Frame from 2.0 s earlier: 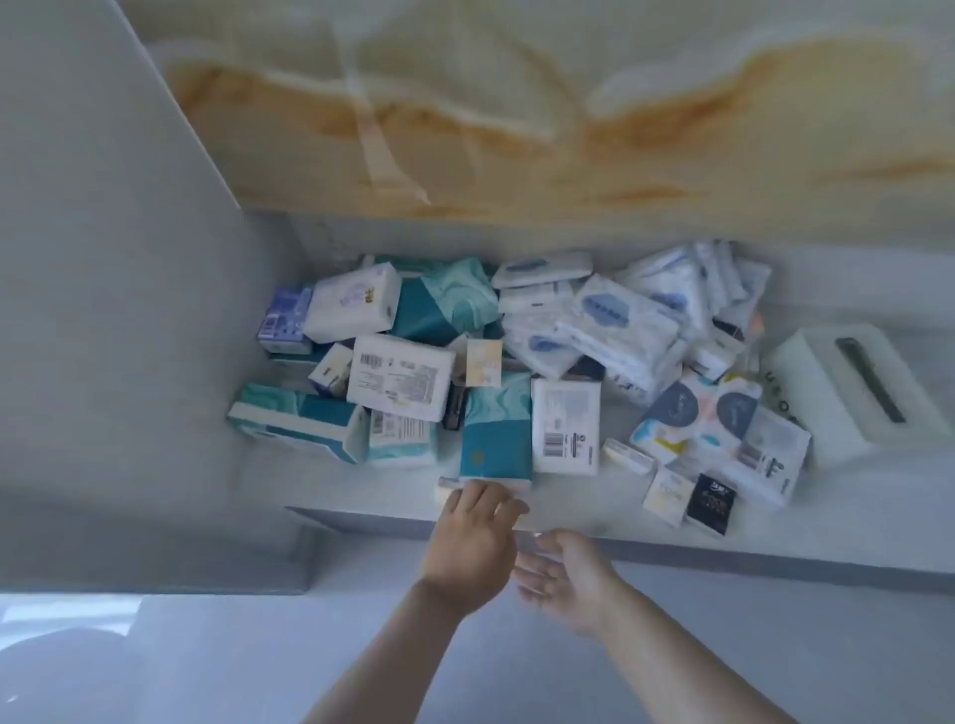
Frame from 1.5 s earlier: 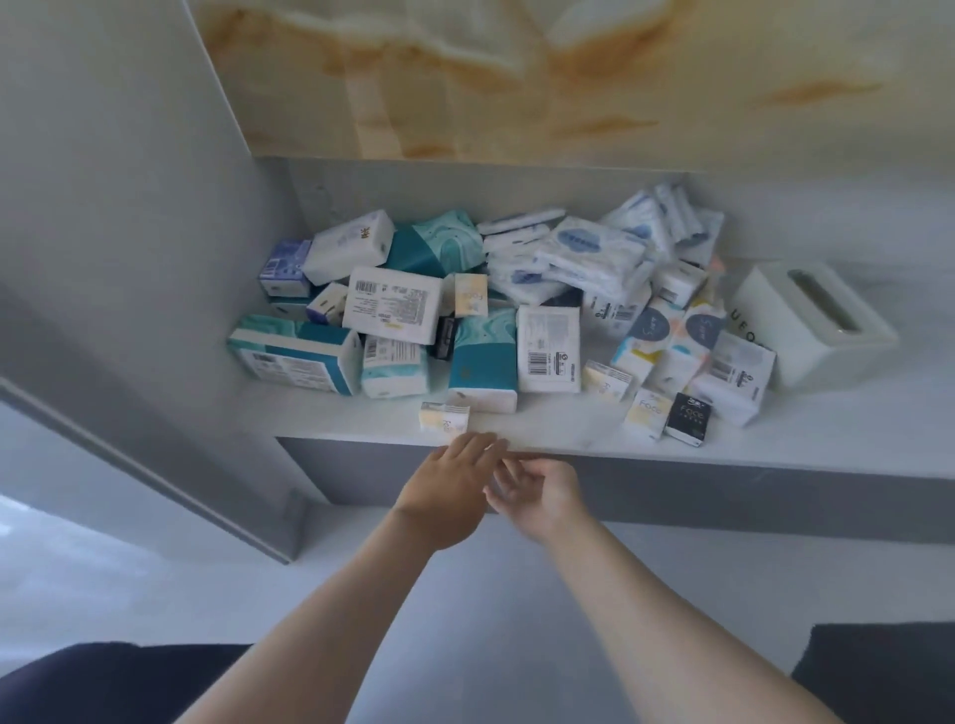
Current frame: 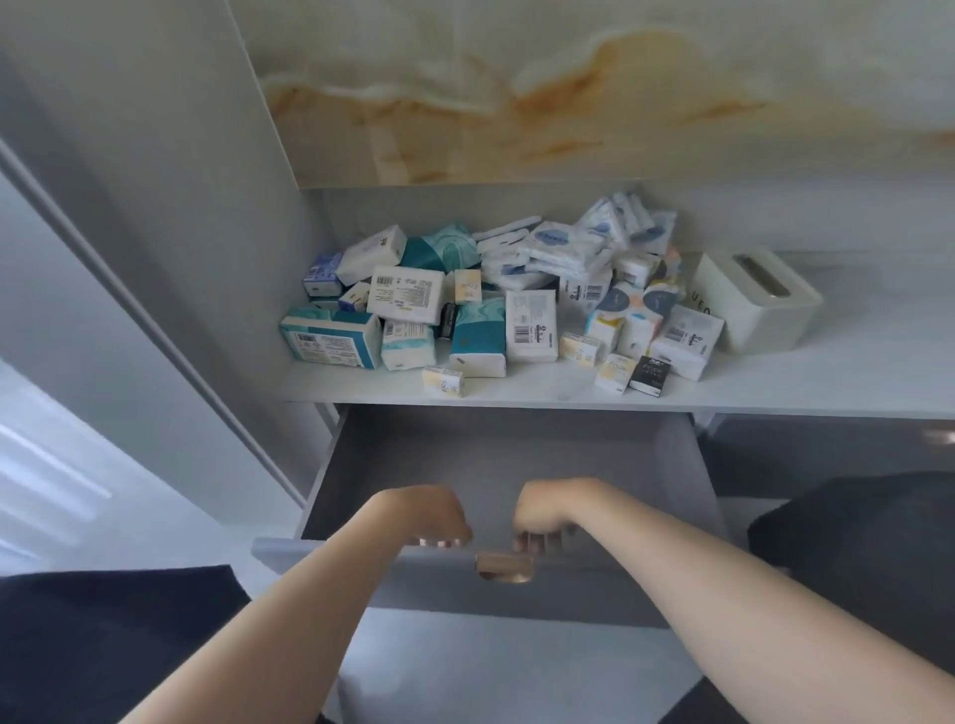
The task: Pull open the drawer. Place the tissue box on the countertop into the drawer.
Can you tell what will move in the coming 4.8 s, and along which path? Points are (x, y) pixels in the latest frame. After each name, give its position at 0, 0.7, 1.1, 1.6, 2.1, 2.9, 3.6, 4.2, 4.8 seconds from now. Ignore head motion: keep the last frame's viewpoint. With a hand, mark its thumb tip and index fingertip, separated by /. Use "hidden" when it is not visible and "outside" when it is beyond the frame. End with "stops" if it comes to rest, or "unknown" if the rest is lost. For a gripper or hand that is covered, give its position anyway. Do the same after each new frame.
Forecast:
gray drawer: (504, 515) (477, 514) (477, 514) (502, 526) (493, 504) stops
teal tissue pack: (479, 336) (479, 336) (479, 336) (479, 336) (479, 336) (480, 321) (402, 377) (370, 468) (356, 452)
small white and yellow tissue packet: (442, 381) (444, 380) (422, 362) stops
left hand: (466, 540)/(453, 552) (425, 389)/(434, 356) (401, 397)/(409, 376) (445, 575)/(439, 581) (453, 439)/(458, 446) (476, 338)/(463, 292) (381, 334)/(373, 300) (367, 456)/(366, 426) (349, 446)/(354, 433)
right hand: (523, 531)/(522, 553) (450, 379)/(445, 360) (436, 370)/(436, 355) (478, 579)/(468, 583) (464, 440)/(460, 445) (484, 330)/(491, 299) (394, 336)/(413, 338) (363, 463)/(385, 459) (378, 456)/(378, 444)

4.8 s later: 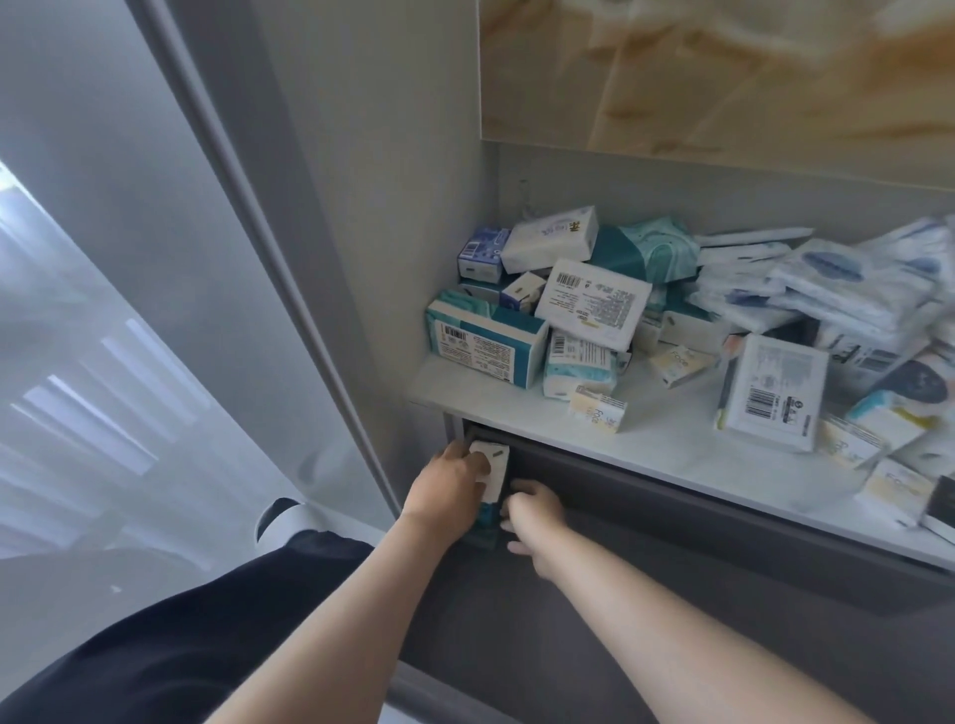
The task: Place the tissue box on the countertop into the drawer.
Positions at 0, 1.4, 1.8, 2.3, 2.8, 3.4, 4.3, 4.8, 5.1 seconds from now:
teal tissue pack: (486, 339) (483, 351) (521, 401) (566, 523) (525, 493) stops
teal tissue pack: (580, 366) (580, 366) (580, 366) (580, 366) (580, 366) (580, 366) (577, 353) (538, 340) (529, 343)
white tissue pack with barcode: (592, 305) (592, 305) (592, 305) (592, 305) (592, 305) (592, 305) (592, 305) (592, 305) (579, 322)
left hand: (480, 483)/(486, 464) (464, 378)/(492, 316) (515, 401)/(520, 343) (477, 506)/(496, 450) (468, 496)/(494, 445) (492, 515)/(526, 475) (578, 371)/(582, 348) (557, 362)/(515, 311) (528, 343)/(485, 293)
right hand: (512, 505)/(509, 483) (507, 387)/(508, 350) (532, 408)/(539, 362) (561, 538)/(582, 495) (515, 485)/(545, 486) (543, 506)/(538, 486) (600, 371)/(596, 365) (574, 414)/(566, 366) (623, 385)/(603, 351)

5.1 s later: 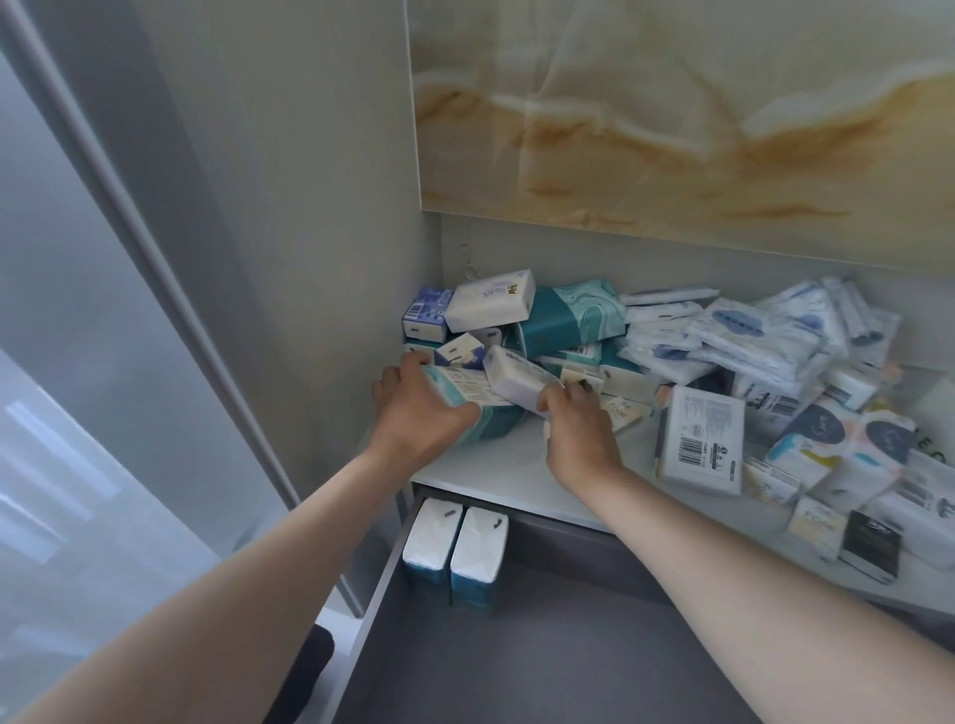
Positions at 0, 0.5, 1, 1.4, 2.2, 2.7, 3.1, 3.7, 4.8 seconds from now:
teal tissue pack: (473, 403) (474, 423) (586, 595) (530, 597) (524, 576) (530, 564) stops
teal tissue pack: (571, 316) (571, 316) (571, 316) (571, 316) (571, 316) (571, 316) (560, 311) (538, 334) (493, 270)
teal tissue pack: hidden hidden (546, 362) (546, 362) (546, 362) (546, 362) (546, 362) hidden (538, 344)
white tissue pack with barcode: (521, 379) (520, 396) (519, 410) stops
white tissue pack with gold logo: (489, 300) (489, 300) (489, 300) (489, 300) (489, 300) (489, 300) (492, 296) (507, 321) (507, 321)
left hand: (471, 404)/(427, 356) (433, 417)/(417, 379) (503, 567)/(515, 519) (474, 582)/(502, 540) (503, 577)/(513, 535) (533, 410)/(536, 396) (503, 350)/(506, 297) (539, 363)/(529, 275) (493, 298)/(459, 271)
right hand: (565, 439)/(545, 407) (554, 401)/(527, 413) (596, 577)/(607, 541) (509, 597)/(543, 548) (527, 610)/(533, 573) (599, 422)/(583, 416) (556, 361)/(554, 304) (561, 362)/(543, 317) (546, 371)/(557, 325)

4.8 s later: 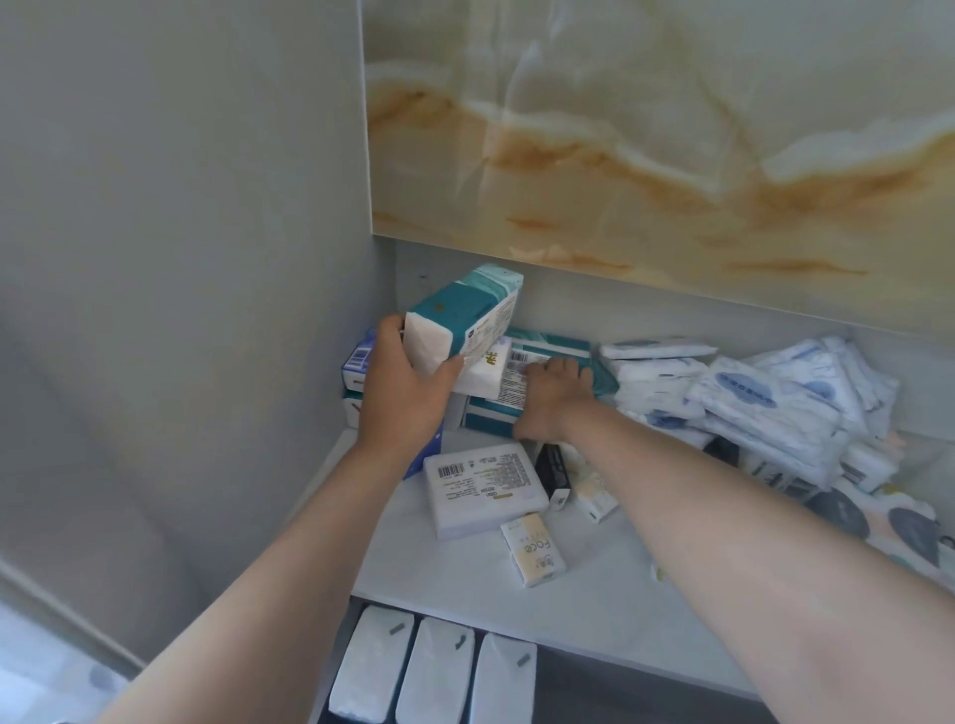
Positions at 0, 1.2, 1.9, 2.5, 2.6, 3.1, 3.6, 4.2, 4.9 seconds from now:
teal tissue pack: (464, 318) (507, 333) outside outside outside outside outside outside outside
teal tissue pack: (510, 400) (569, 401) outside outside outside outside outside outside outside
white tissue pack with gold logo: (483, 367) (483, 367) (483, 367) (483, 367) (483, 367) (483, 367) (483, 367) (483, 367) (469, 387)
left hand: (461, 352)/(418, 315) (493, 364)/(451, 299) outside outside outside outside outside (471, 514)/(467, 494) (390, 422)/(389, 392)
right hand: (520, 434)/(531, 376) (564, 437)/(610, 379) outside outside outside outside outside (538, 544)/(524, 512) (483, 439)/(502, 380)

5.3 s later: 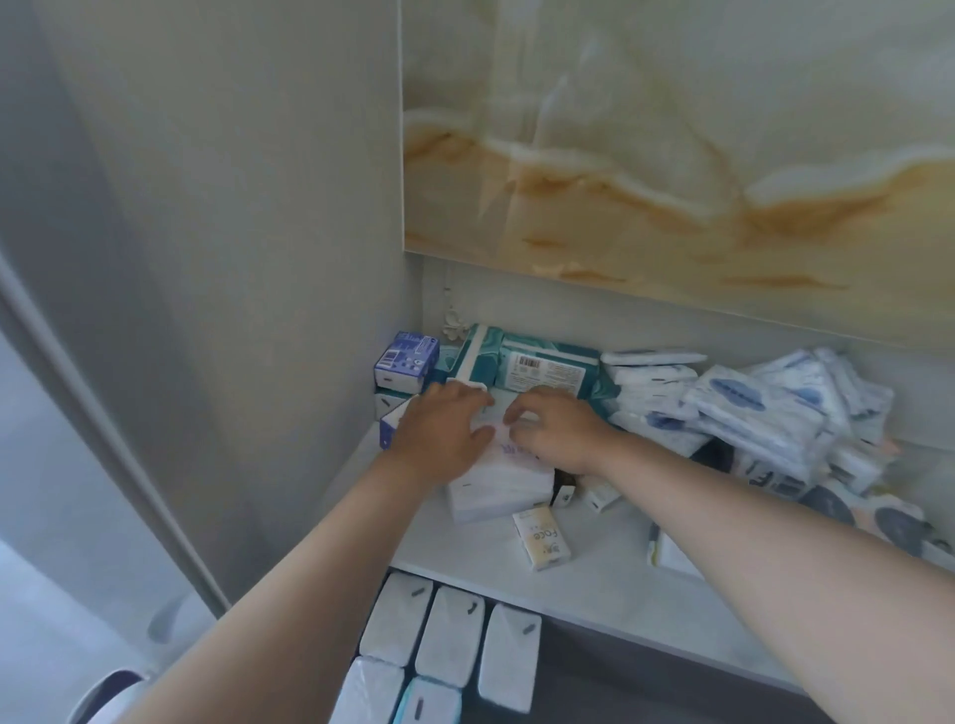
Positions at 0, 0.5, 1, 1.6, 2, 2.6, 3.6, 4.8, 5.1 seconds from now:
teal tissue pack: (428, 705) (428, 705) (428, 705) (428, 705) (428, 705) outside (423, 689) stops
teal tissue pack: (500, 346) (496, 343) (499, 350) (497, 617) (508, 721) outside (477, 703) stops
teal tissue pack: (546, 373) (546, 373) (546, 373) (546, 373) (546, 373) (546, 373) (546, 373) (520, 380) (529, 447)
left hand: (487, 422)/(491, 397) (451, 408)/(444, 379) (492, 376)/(485, 316) (530, 645)/(537, 537) outside/(506, 681) outside/(467, 682) (509, 452)/(518, 434) (512, 407)/(512, 328) (494, 466)/(527, 393)
right hand: (512, 435)/(502, 418) (482, 389)/(447, 359) (509, 358)/(500, 314) (551, 673)/(555, 604) outside outside (548, 454)/(535, 438) (526, 409)/(524, 359) (518, 485)/(536, 402)

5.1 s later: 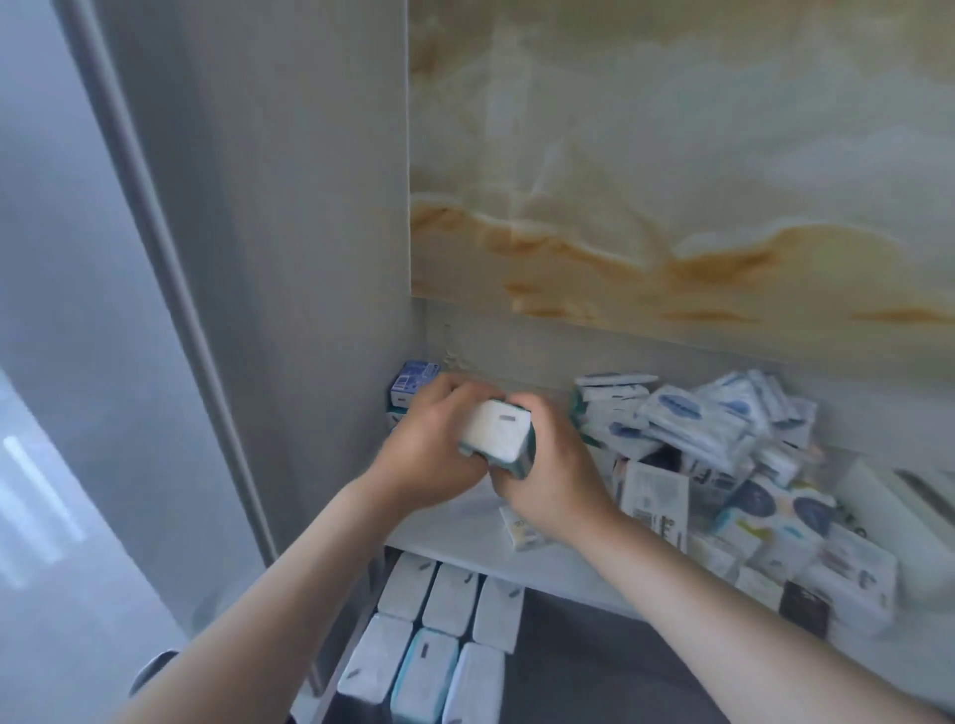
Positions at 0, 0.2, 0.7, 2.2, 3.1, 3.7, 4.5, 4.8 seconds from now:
teal tissue pack: (497, 436) (472, 524) outside outside hidden hidden hidden hidden
teal tissue pack: (431, 406) (431, 406) (431, 406) (431, 406) (400, 395) (434, 390) (479, 395) (518, 459)
dark blue and white tissue pack: (413, 443) (413, 443) (413, 443) (413, 443) (413, 443) (440, 440) (434, 454) hidden
left hand: (473, 451)/(497, 399) (448, 509)/(478, 454) (377, 715)/(418, 620) (432, 540)/(433, 518) (404, 415)/(411, 405) (443, 412)/(440, 419) (462, 377)/(438, 363) (495, 436)/(467, 426)
right hand: (492, 466)/(504, 406) (467, 524)/(479, 460) outside/(408, 691) (478, 555)/(456, 550) (409, 405)/(419, 386) (445, 407)/(459, 398) (479, 431)/(497, 370) (530, 483)/(564, 432)

